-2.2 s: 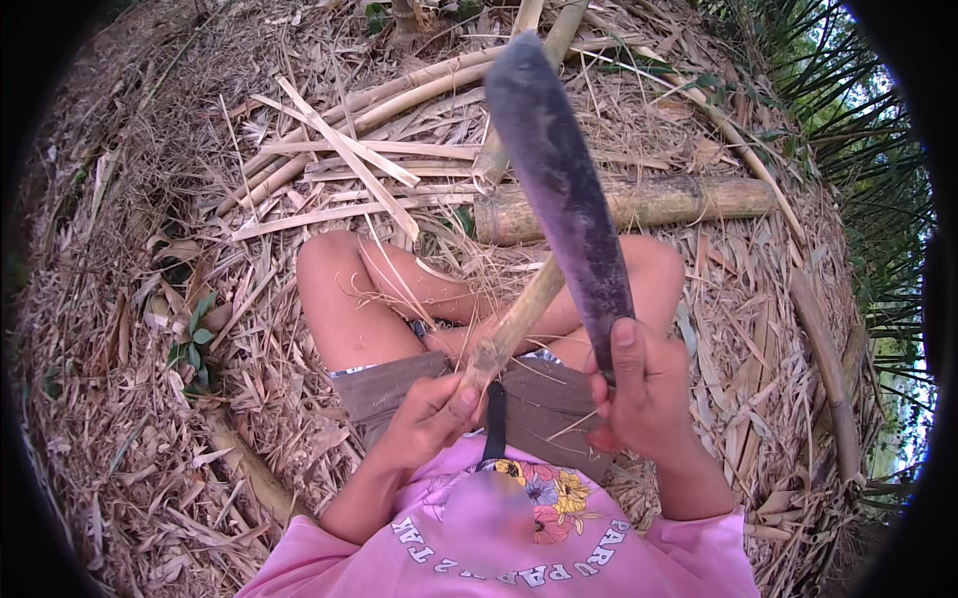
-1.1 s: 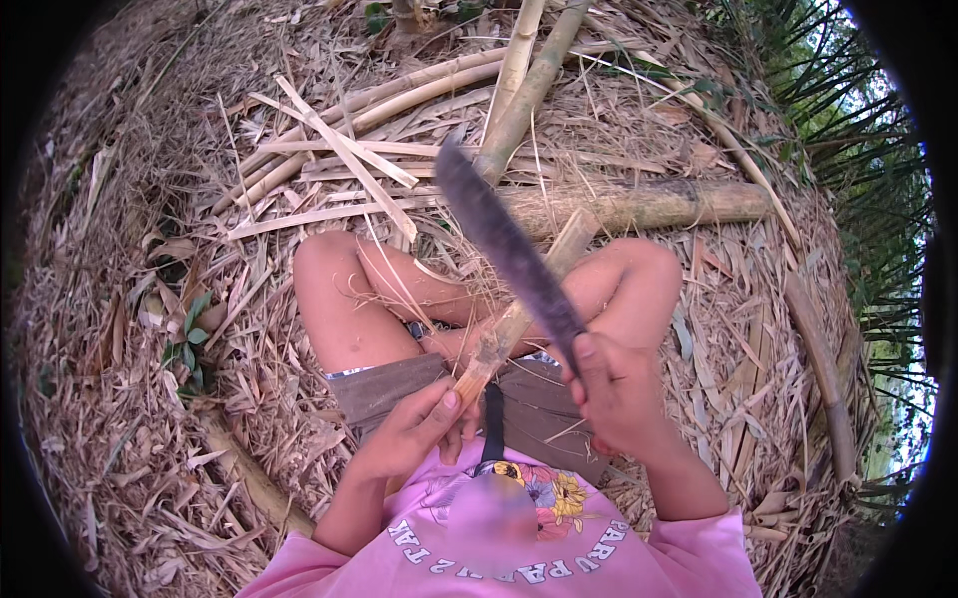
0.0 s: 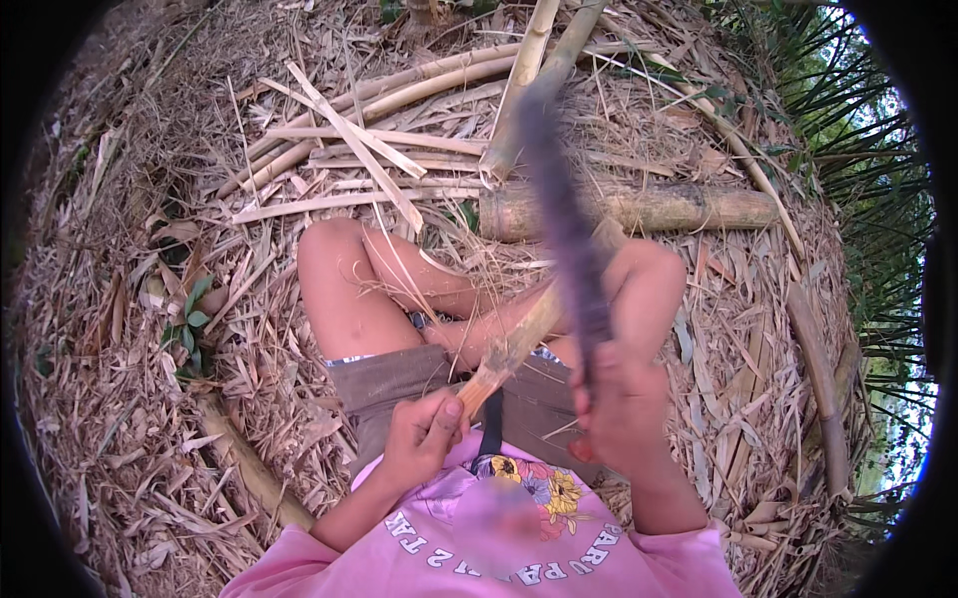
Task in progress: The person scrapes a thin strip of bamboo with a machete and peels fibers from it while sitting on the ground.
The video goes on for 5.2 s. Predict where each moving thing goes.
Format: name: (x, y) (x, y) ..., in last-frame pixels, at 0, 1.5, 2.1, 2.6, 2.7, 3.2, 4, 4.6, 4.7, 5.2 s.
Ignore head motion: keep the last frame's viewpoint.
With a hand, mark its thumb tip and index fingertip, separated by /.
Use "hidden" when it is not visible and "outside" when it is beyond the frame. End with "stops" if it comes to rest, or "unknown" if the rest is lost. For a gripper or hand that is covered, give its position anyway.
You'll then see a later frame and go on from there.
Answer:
machete with red handle: (578, 269) (493, 312) (501, 287) (456, 348) (479, 311) (469, 357) (487, 305) (533, 203) (562, 146) (473, 343)
thin bamboo strip with node: (486, 378) (480, 369) (448, 324) (478, 310) (471, 325) (480, 321) (474, 338) (456, 329) (465, 341) (493, 314)
left hand: (459, 400)/(459, 430) (459, 384)/(461, 420) (427, 331)/(447, 367) (446, 353)/(463, 376) (447, 352)/(465, 381) (459, 356)/(477, 378) (450, 370)/(467, 392) (440, 384)/(454, 405) (435, 393)/(453, 415) (442, 358)/(465, 380)
right hand: (606, 344)/(578, 383) (539, 376)/(538, 400) (539, 355)/(536, 356) (487, 371)/(535, 336) (513, 334)/(564, 307) (496, 367)/(551, 343) (522, 317)/(578, 308) (573, 237)/(603, 240) (605, 192)/(616, 218) (500, 377)/(551, 331)

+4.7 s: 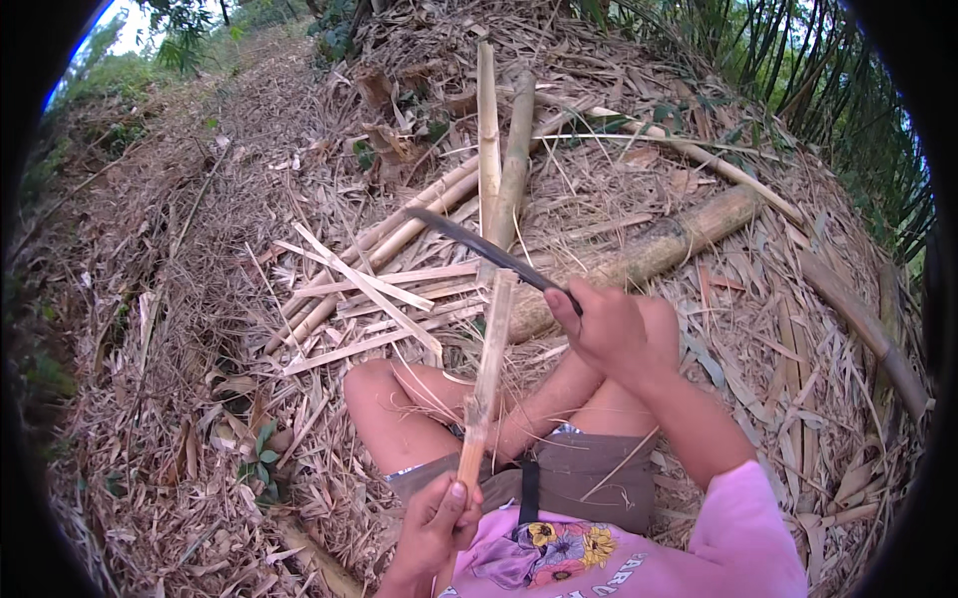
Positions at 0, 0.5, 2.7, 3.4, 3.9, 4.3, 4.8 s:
machete with red handle: (509, 262) (477, 436) (514, 297) (516, 292) (516, 293) (520, 295) (511, 308)
thin bamboo strip with node: (474, 437) (492, 411) (482, 401) (490, 399) (489, 396) (484, 393) (484, 361)
left hand: (458, 479)/(479, 493) (459, 452)/(483, 465) unknown
right hand: (551, 287)/(577, 300) (502, 457)/(542, 412) (500, 324)/(510, 332) (505, 319)/(513, 326) (505, 318)/(514, 327) (502, 315)/(513, 325) (505, 321)/(507, 343)

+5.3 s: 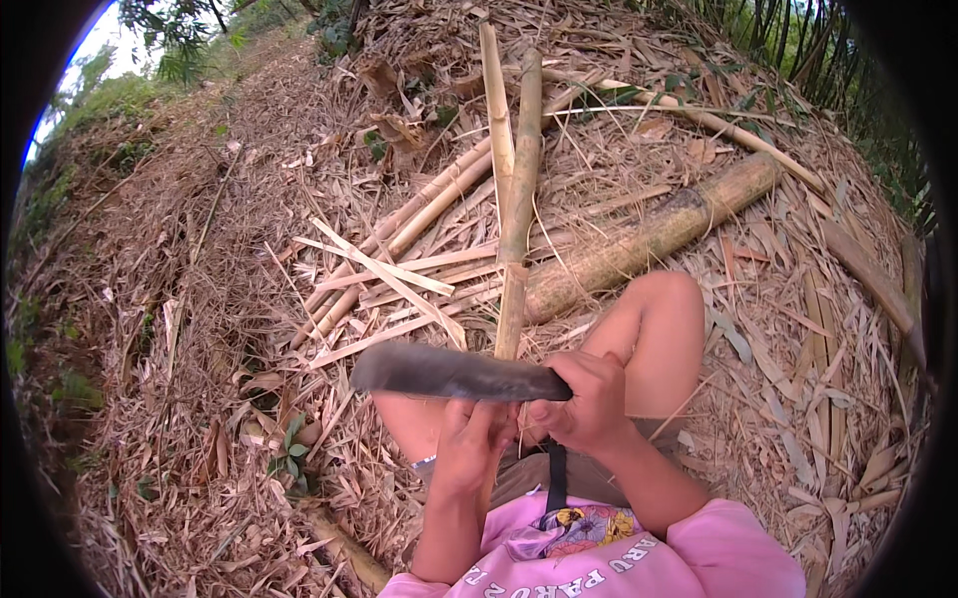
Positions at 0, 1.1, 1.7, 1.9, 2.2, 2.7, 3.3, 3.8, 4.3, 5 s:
machete with red handle: (486, 378) (489, 423) (498, 405) (548, 222) (547, 343) (485, 426) (513, 405) (557, 284) (570, 302) (476, 425)
thin bamboo strip with node: (498, 404) (509, 393) (507, 376) (497, 413) (512, 412) (515, 395) (523, 378) (496, 430) (492, 437) (501, 407)
left hand: (493, 390)/(503, 379) (514, 435)/(513, 403) (517, 406)/(518, 395) (493, 399)/(520, 408) (500, 402)/(524, 406) (510, 431)/(519, 444) (511, 425)/(523, 438) (489, 421)/(524, 428) (483, 427)/(525, 423) (491, 432)/(512, 434)
right hand: (522, 406)/(554, 380) (503, 429)/(552, 391) (513, 397)/(570, 352) (574, 271)/(619, 271) (572, 369)/(617, 349) (495, 447)/(556, 402) (528, 391)/(588, 356) (584, 307)/(607, 333) (599, 354)/(574, 364) (508, 458)/(544, 429)

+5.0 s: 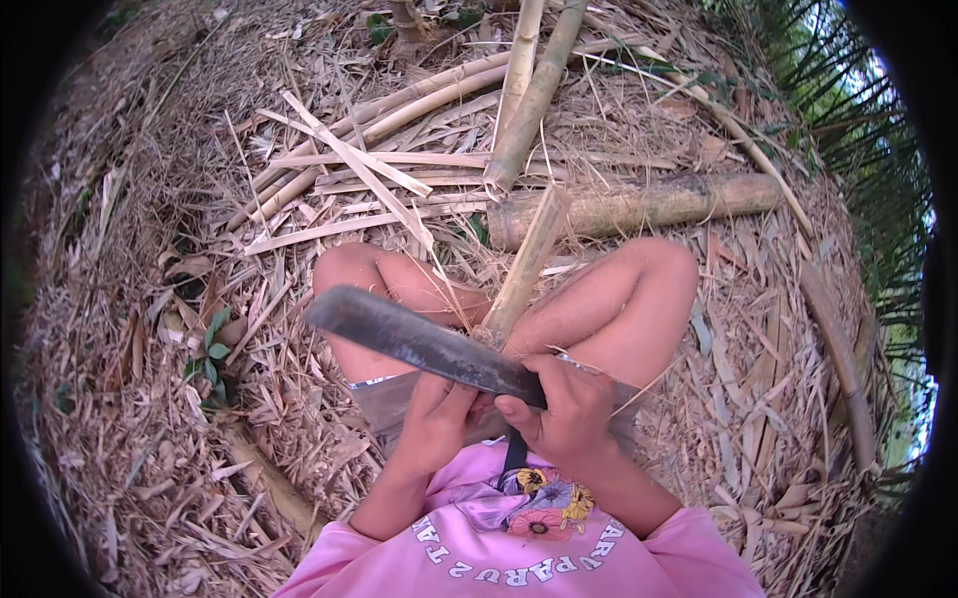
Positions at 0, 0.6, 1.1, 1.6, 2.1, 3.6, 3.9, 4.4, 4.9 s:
machete with red handle: (457, 354) (483, 359) (469, 357) (469, 357) (479, 321) (518, 220) (507, 212) (505, 211) (488, 202)
thin bamboo strip with node: (488, 338) (478, 335) (484, 334) (466, 329) (471, 360) (376, 278) (375, 291) (405, 292) (427, 303)
left hand: (474, 367)/(494, 372) (479, 377)/(485, 388) (469, 372)/(488, 390) (479, 375)/(481, 371) (483, 366)/(501, 357) (455, 244)/(446, 251) (452, 248)/(437, 261) (466, 244)/(452, 265) (475, 255)/(462, 275)
right hand: (497, 403)/(531, 373) (498, 381)/(565, 352) (489, 388)/(545, 365) (488, 387)/(548, 352) (510, 354)/(545, 343) (526, 253)/(528, 247) (518, 241)/(519, 235) (514, 218)/(521, 214) (514, 220)/(528, 220)

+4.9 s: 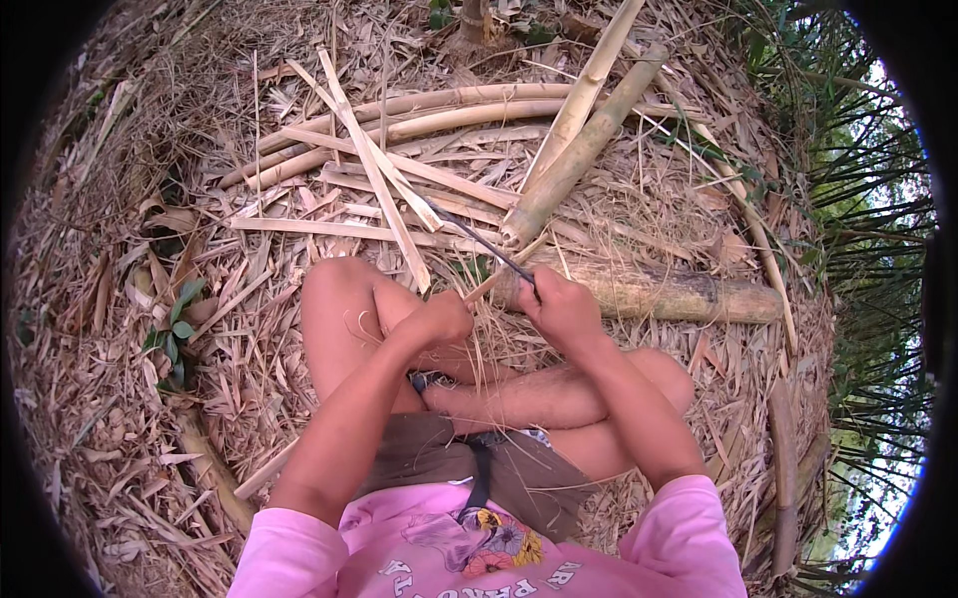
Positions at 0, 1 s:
machete with red handle: (506, 260) (545, 278)
thin bamboo strip with node: (412, 341) (477, 318)
right hand: (527, 290)/(540, 291) (565, 297)/(575, 299)

